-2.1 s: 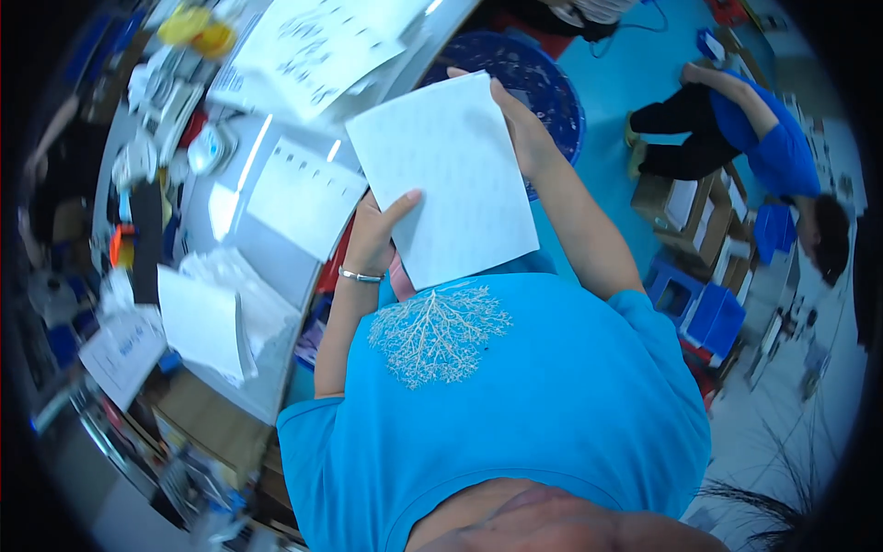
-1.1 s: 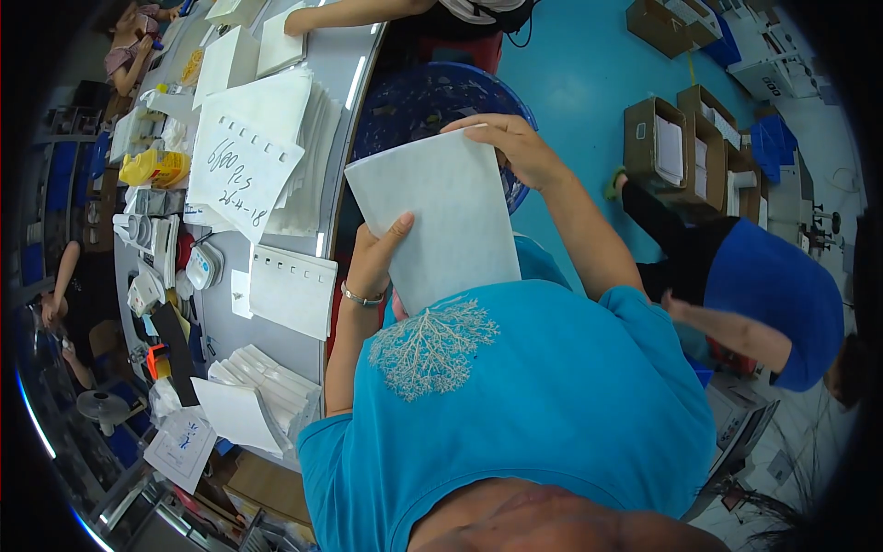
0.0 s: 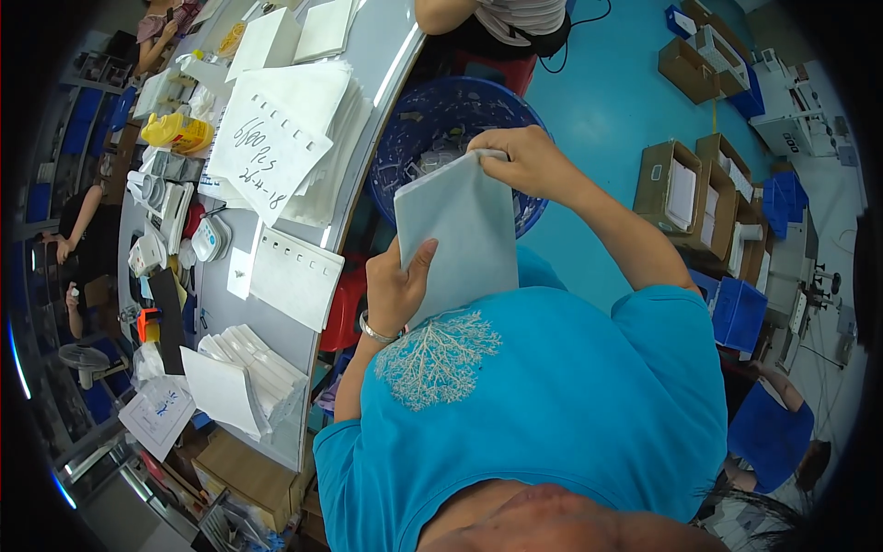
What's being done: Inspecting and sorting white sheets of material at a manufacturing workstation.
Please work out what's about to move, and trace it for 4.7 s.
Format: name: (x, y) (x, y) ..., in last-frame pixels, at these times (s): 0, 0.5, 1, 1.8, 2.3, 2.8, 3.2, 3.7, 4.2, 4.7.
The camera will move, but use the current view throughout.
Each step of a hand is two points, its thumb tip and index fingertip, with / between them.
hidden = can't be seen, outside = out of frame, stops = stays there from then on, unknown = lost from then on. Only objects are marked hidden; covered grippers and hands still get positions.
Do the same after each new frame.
stack of white die-cut sheets: (459, 235) (438, 228) (436, 234) (430, 260) (418, 264) (434, 242) (417, 261) (465, 238) (467, 213) (450, 213)
stack of plain white sheets: hidden hidden hidden (390, 194) (371, 201) (223, 378) stops
left hand: (434, 242)/(425, 230) (388, 220)/(403, 210) (361, 229)/(404, 213) (357, 245)/(389, 227) (380, 261)/(343, 229) (201, 400)/(180, 402) (369, 277)/(365, 233) (425, 228)/(422, 223) (435, 201)/(427, 200) (413, 203)/(406, 198)
right hand: (484, 160)/(471, 151) (480, 151)/(459, 136) (475, 152)/(457, 144) (454, 202)/(447, 178) (450, 193)/(435, 179) (465, 166)/(455, 162) (448, 179)/(434, 174) (510, 174)/(505, 175) (504, 174)/(497, 164) (482, 164)/(486, 168)

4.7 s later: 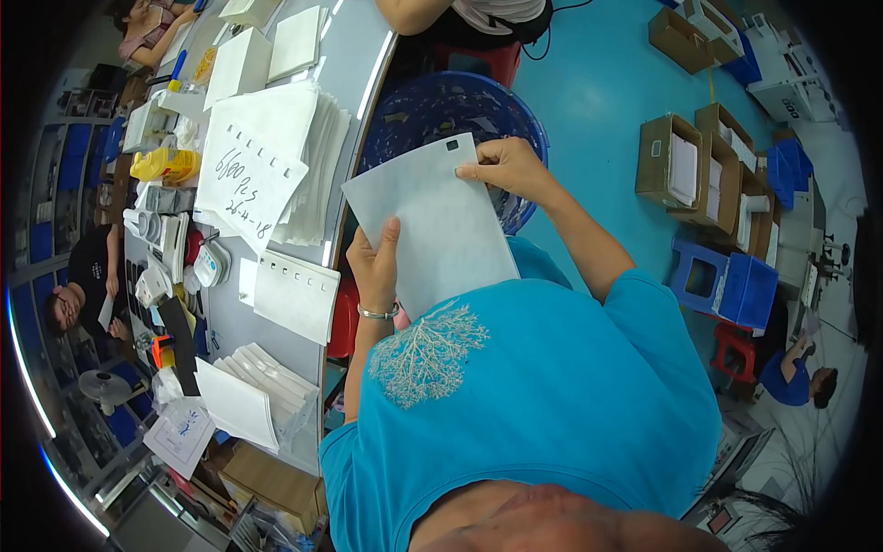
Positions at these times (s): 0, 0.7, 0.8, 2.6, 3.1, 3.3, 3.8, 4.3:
stack of white die-cut sheets: (435, 224) (438, 212) (441, 208) (418, 220) (421, 211) stops
left hand: (394, 219)/(389, 212) (399, 202)/(386, 185) (403, 199)/(389, 182) (379, 224)/(371, 213) (390, 221)/(390, 210) (420, 238)/(414, 231) (409, 243)/(405, 234) (416, 244)/(409, 235)
right hand: (462, 170)/(468, 172) (469, 186)/(462, 179) (473, 185)/(466, 176) (460, 173)/(448, 165) (472, 202)/(463, 193) (475, 205)/(467, 192) (481, 185)/(462, 185) (498, 182)/(487, 176)

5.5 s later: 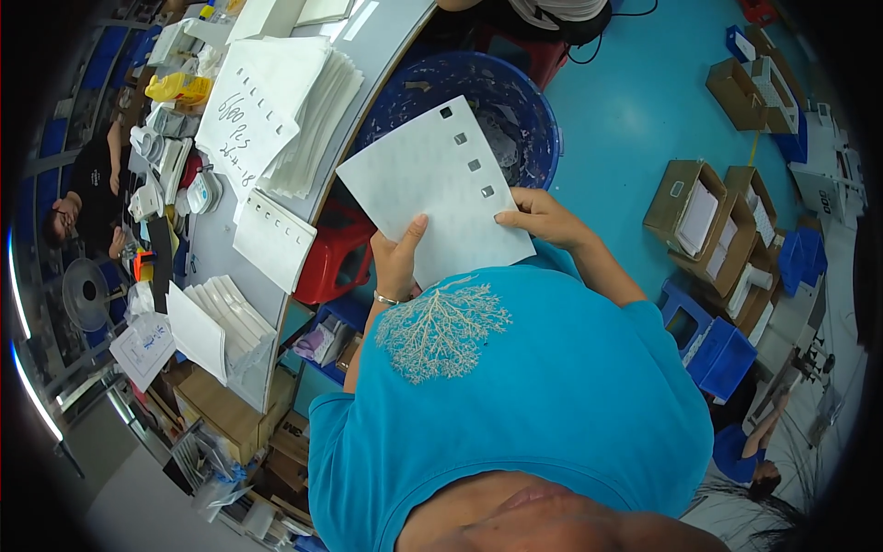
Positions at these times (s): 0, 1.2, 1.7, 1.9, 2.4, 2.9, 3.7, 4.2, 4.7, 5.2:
stack of white die-cut sheets: (437, 193) (382, 176) (340, 144) (334, 164) (267, 184) (262, 232) (295, 238) (273, 252) (280, 235) (270, 237)
left hand: (420, 215)/(413, 202) (369, 194)/(365, 184) (338, 183)/(330, 181) (320, 184)/(316, 183) (269, 203)/(267, 200) (263, 260)/(254, 254) (295, 260)/(284, 257) (267, 262)/(266, 258) (280, 250)/(263, 250) (295, 289)/(293, 282)
right hand: (498, 212)/(485, 210) (463, 205)/(461, 210) (444, 163)/(440, 159) (456, 178)/(446, 186) (460, 144)/(457, 131) (446, 223)/(467, 228) (429, 243)/(432, 244) (328, 211)/(329, 202) (307, 223)/(301, 202) (228, 316)/(242, 308)

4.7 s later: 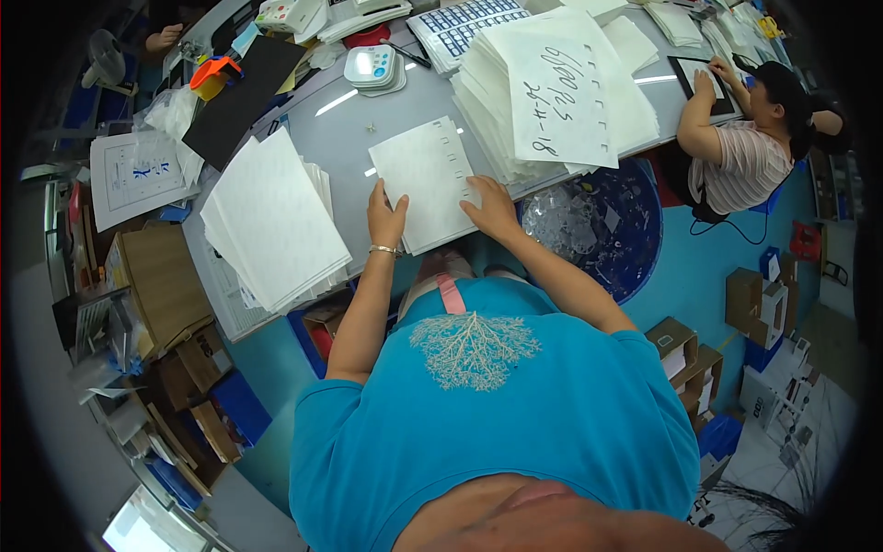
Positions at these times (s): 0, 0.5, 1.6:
stack of plain white sheets: (280, 218) (275, 223) (645, 317)
left hand: (405, 197)/(379, 179) (404, 250)/(396, 237) (574, 267)/(570, 241)
right hand: (467, 199)/(474, 175) (339, 236)/(360, 237) (698, 250)/(658, 217)

